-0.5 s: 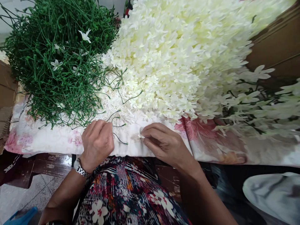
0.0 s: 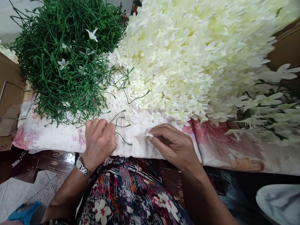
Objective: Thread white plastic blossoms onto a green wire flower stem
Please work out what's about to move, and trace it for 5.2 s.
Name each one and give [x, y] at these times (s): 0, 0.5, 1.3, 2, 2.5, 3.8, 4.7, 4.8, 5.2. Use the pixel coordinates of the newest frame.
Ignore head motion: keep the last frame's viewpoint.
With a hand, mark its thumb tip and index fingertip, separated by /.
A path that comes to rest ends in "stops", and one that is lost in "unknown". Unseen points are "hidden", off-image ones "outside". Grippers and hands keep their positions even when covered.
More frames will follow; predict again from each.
green branched wire stem: [116, 128] [119, 128] [129, 131] [127, 137] [130, 139] [128, 140] [128, 146] [128, 146] [133, 141]
white plastic blossom: [149, 134] [149, 135] [133, 149] [141, 138] [139, 139] [133, 136] [133, 136] [134, 135] [138, 139]
left hand: [111, 129]/[112, 132] [118, 130]/[119, 132] [129, 132]/[129, 133] [128, 136]/[129, 137] [130, 137]/[132, 138] [130, 135]/[131, 139] [131, 135]/[132, 140] [131, 136]/[131, 140] [133, 139]/[135, 141]
right hand: [153, 138]/[150, 136] [153, 139]/[151, 136] [139, 153]/[133, 156] [143, 142]/[141, 141] [142, 141]/[139, 139] [142, 138]/[138, 140] [139, 140]/[134, 137] [139, 146]/[135, 133] [145, 145]/[140, 143]

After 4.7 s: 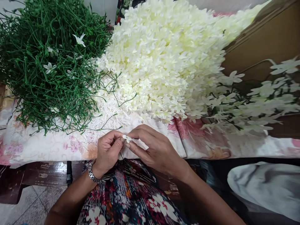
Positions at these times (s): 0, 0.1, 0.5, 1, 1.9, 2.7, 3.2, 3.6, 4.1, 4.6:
green branched wire stem: [122, 149] [123, 149] [127, 143] [126, 141] [127, 142] [120, 149] [120, 146] [117, 136] [119, 134] [124, 137]
white plastic blossom: [127, 138] [127, 137] [131, 141] [130, 140] [130, 140] [123, 151] [114, 146] [108, 139] [114, 138] [117, 137]
left hand: [124, 138]/[125, 142] [124, 139]/[125, 142] [127, 141]/[128, 143] [126, 141]/[129, 144] [126, 140]/[128, 143] [129, 153]/[129, 152] [128, 150]/[128, 147] [121, 140]/[118, 139] [127, 138]/[123, 139] [131, 138]/[128, 137]
right hand: [132, 142]/[127, 139] [133, 148]/[128, 135] [138, 146]/[134, 144] [136, 143]/[132, 143] [138, 145]/[132, 140] [136, 158]/[128, 156] [135, 156]/[133, 150] [141, 136]/[138, 135] [149, 120]/[148, 123] [143, 145]/[141, 146]

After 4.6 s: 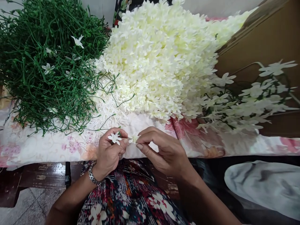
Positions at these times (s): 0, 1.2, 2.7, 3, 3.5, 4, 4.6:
green branched wire stem: [122, 137] [118, 138] [118, 140] [115, 140] [115, 141] [120, 142] [128, 150]
white plastic blossom: [115, 137] [113, 139] [113, 144] [110, 144] [112, 147] [110, 148] [120, 159]
white plastic blossom: [134, 139] [128, 142] [129, 143] [127, 142] [128, 143] [133, 144] [134, 151]
left hand: [129, 138]/[125, 137] [126, 138]/[124, 139] [129, 144]/[125, 143] [125, 144]/[121, 143] [126, 147]/[123, 144] [123, 144]/[130, 143] [121, 155]/[134, 150]
right hand: [140, 145]/[138, 145] [133, 143]/[134, 143] [131, 146]/[131, 145] [128, 161]/[132, 133] [127, 159]/[126, 135] [136, 147]/[134, 146] [139, 151]/[133, 152]

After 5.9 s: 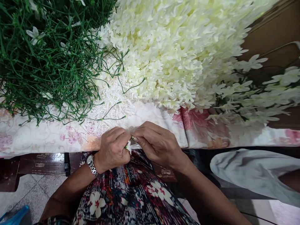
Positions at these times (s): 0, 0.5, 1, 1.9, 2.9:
white plastic blossom: [128, 147] [127, 147] [130, 147] [128, 142] [129, 141]
white plastic blossom: [134, 138] [139, 137] [136, 134] [133, 130] [138, 132]
left hand: [120, 148]/[129, 146] [123, 144]/[138, 139] [121, 147]/[135, 143] [122, 143]/[133, 140] [130, 139]/[138, 137]
right hand: [138, 138]/[135, 140] [149, 145]/[146, 138] [143, 138]/[138, 138] [140, 136]/[135, 135] [146, 139]/[141, 136]

